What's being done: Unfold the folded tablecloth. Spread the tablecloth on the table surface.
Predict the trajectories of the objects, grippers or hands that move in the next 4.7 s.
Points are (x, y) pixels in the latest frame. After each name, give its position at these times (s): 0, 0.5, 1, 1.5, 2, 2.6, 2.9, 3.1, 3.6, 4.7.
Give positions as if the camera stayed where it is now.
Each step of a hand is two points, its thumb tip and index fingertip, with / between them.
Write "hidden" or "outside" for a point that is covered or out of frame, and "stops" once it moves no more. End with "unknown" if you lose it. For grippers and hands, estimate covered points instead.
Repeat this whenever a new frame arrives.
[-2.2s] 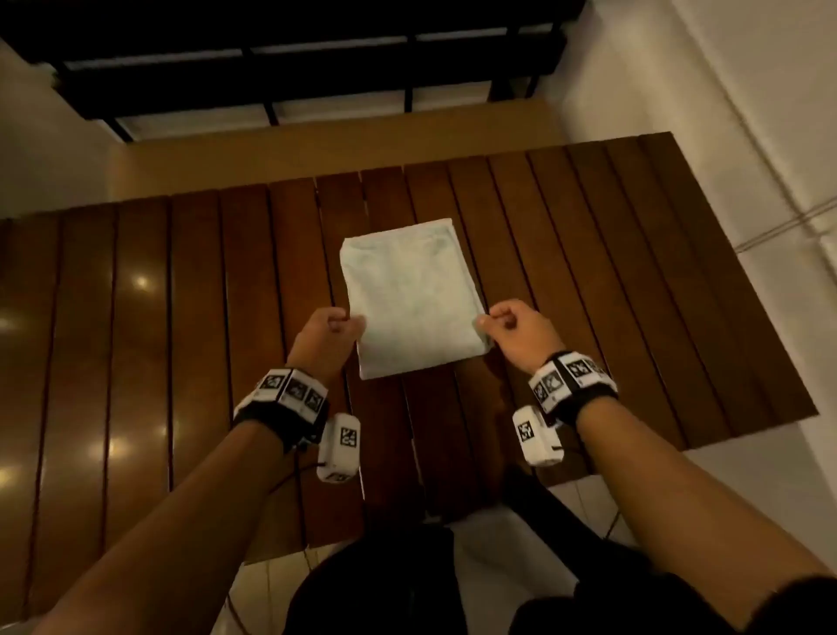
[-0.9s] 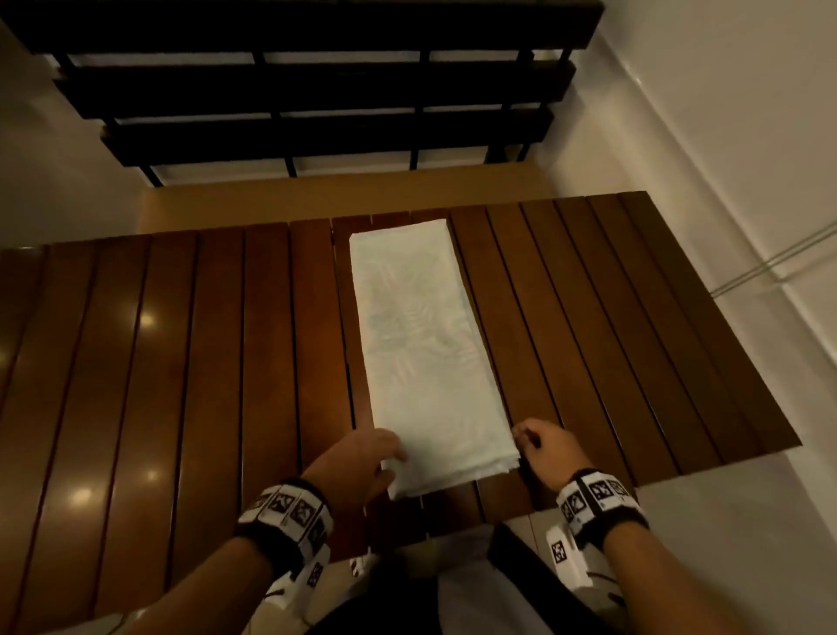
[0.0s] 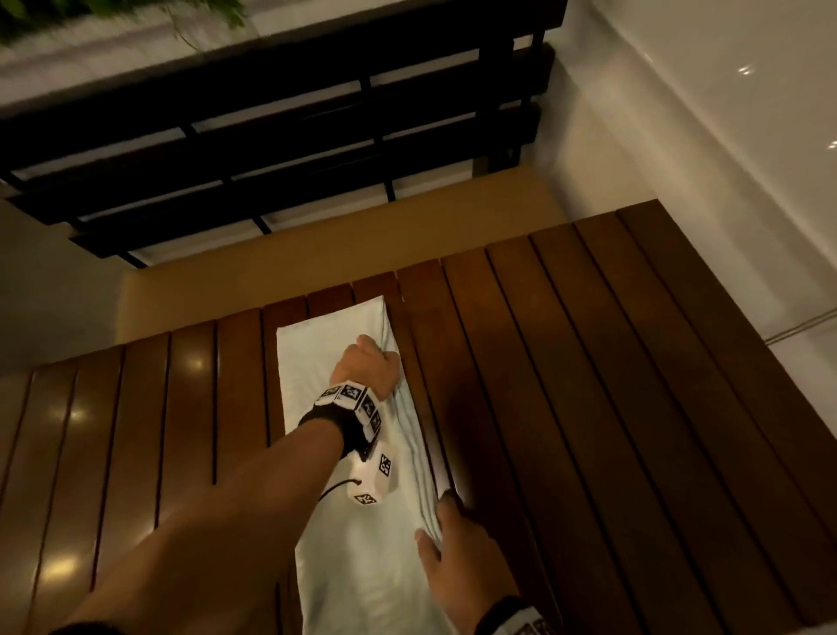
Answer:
light blue leaf-patterned tablecloth: (360, 478) (302, 486) (269, 515) (287, 495) (347, 487) (367, 491) (337, 505) (317, 525) (266, 592) (317, 373)
left hand: (390, 350)/(370, 353) (213, 363)/(210, 380) (175, 471)/(180, 456) (329, 458)/(314, 444) (486, 418)/(475, 409) outside/(183, 633) outside outside (223, 600)/(236, 531) (156, 269)/(148, 262)
right hand: (416, 526)/(434, 495) (171, 608)/(192, 588) (173, 626)/(190, 623) (322, 576)/(343, 526) (534, 500)/(541, 461) (567, 514)/(586, 515) (537, 538)/(565, 541) (472, 610)/(485, 612) outside/(289, 535) (393, 194)/(399, 185)

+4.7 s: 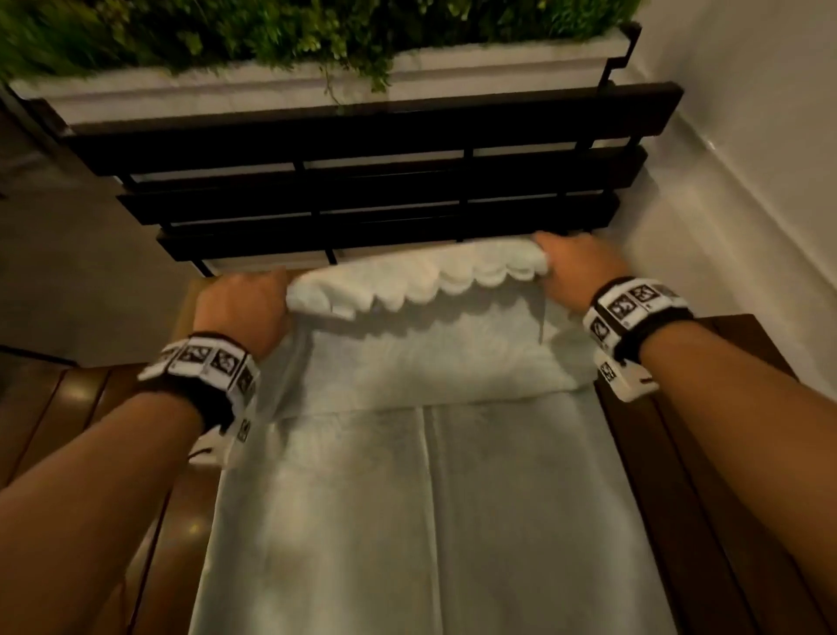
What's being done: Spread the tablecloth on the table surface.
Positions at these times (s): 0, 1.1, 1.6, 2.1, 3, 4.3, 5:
light blue leaf-patterned tablecloth: (425, 439) (418, 482) (418, 563) outside (414, 623) (423, 514) (418, 555)
left hand: (291, 306)/(283, 296) (316, 423)/(318, 417) outside outside outside (251, 409)/(236, 427) outside/(617, 630)
right hand: (529, 275)/(534, 267) (483, 417)/(491, 399) outside outside outside (573, 417)/(593, 408) outside

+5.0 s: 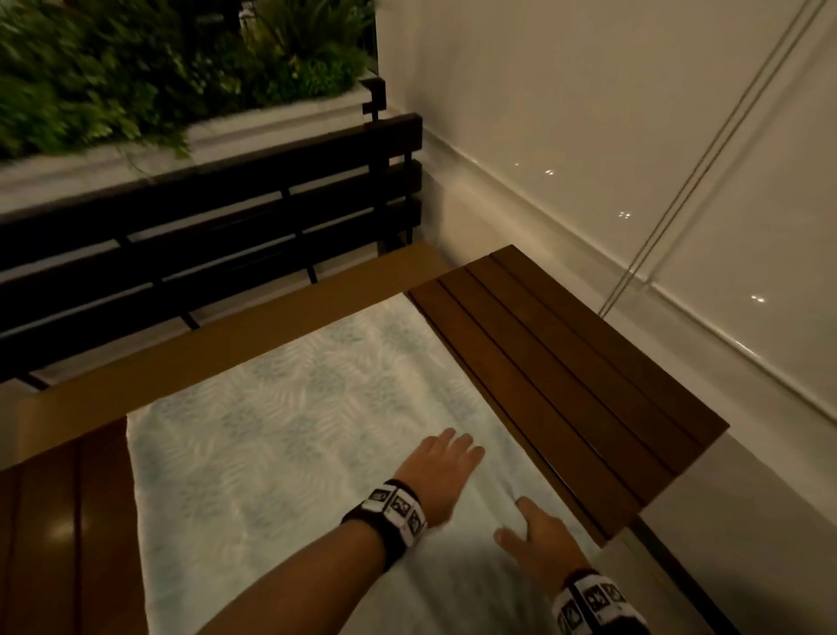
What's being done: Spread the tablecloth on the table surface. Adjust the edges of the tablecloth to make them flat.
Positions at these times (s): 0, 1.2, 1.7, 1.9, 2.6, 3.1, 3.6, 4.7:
light blue leaf-patterned tablecloth: (333, 478) (356, 500) (262, 531) (235, 546) (147, 594) (213, 574) (238, 564) (189, 558)
left hand: (443, 500)/(476, 450) (131, 481)/(135, 464) outside outside outside outside outside outside
right hand: (492, 527)/(505, 516) (264, 619)/outside outside outside outside outside outside (200, 397)/(208, 384)

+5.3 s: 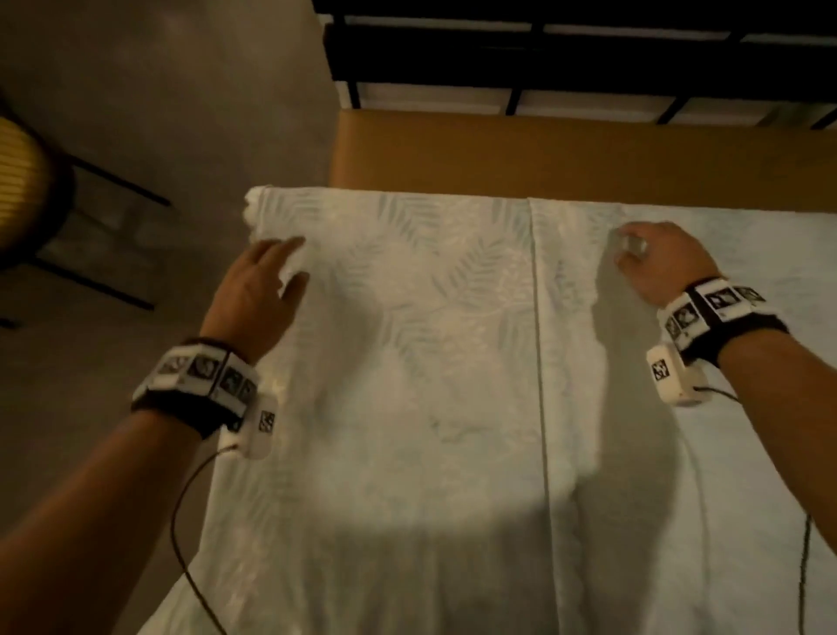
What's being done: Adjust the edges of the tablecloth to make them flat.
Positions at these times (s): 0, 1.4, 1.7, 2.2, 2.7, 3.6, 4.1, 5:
light blue leaf-patterned tablecloth: (523, 419) (437, 414) (427, 410) (448, 414) (473, 398) (470, 400) (485, 407) (557, 415)
left hand: (306, 274)/(302, 241) outside outside outside (155, 619)/outside (250, 200)/(262, 220) (226, 265)/(236, 279) outside/(212, 612)
right hand: (623, 253)/(626, 233) outside outside outside outside (257, 195)/(279, 193) (258, 197)/(276, 192) outside

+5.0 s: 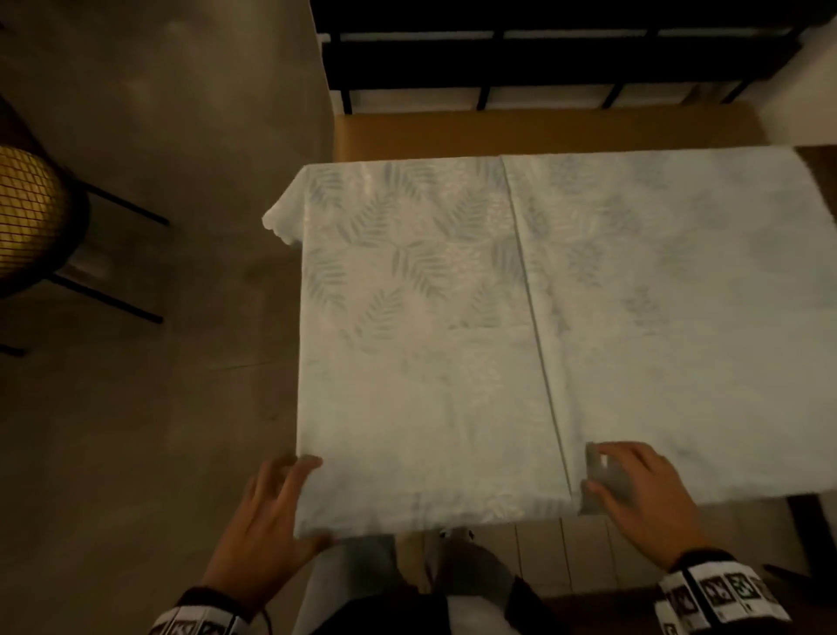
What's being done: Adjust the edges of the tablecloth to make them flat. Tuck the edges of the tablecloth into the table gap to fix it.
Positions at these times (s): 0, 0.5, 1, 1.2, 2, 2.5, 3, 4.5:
light blue leaf-patterned tablecloth: (556, 334) (569, 332) (544, 336) (544, 336) (544, 336) (561, 335) (582, 324) outside
left hand: (340, 541)/(323, 469) (349, 547)/(338, 551) (377, 427)/(368, 426) (381, 244)/(376, 235) (399, 173)/(391, 156) (507, 287)/(514, 289) (591, 198)/(593, 202) outside
right hand: (588, 489)/(591, 455) (609, 537)/(611, 520) (598, 417)/(605, 419) (635, 240)/(634, 242) (614, 167)/(615, 164) (535, 375)/(531, 366) (778, 382)/(787, 372) outside

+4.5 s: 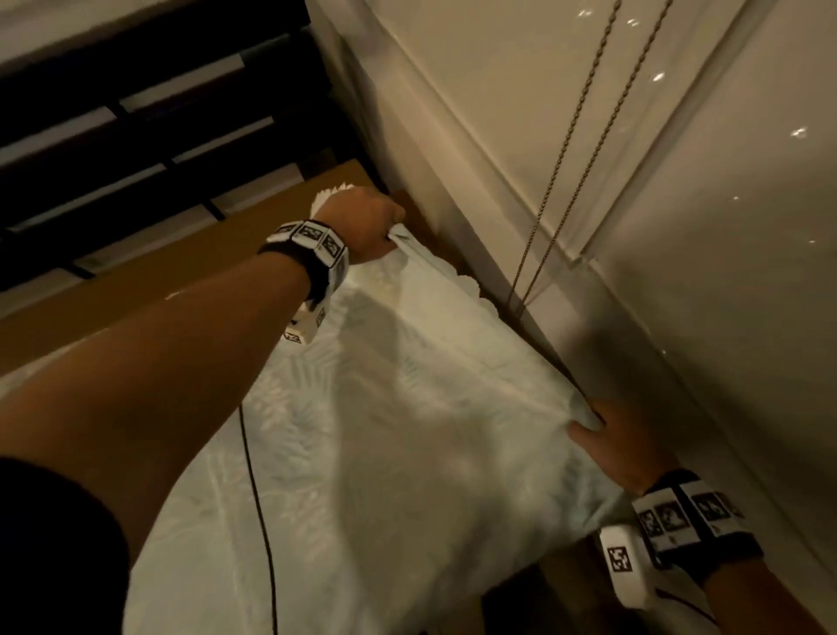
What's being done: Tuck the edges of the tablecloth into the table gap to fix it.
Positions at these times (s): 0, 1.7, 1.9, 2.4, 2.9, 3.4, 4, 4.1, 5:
light blue leaf-patterned tablecloth: (360, 439) (267, 396) (267, 396) (313, 318) (319, 328) (318, 325) (331, 326) (330, 323) (327, 339)

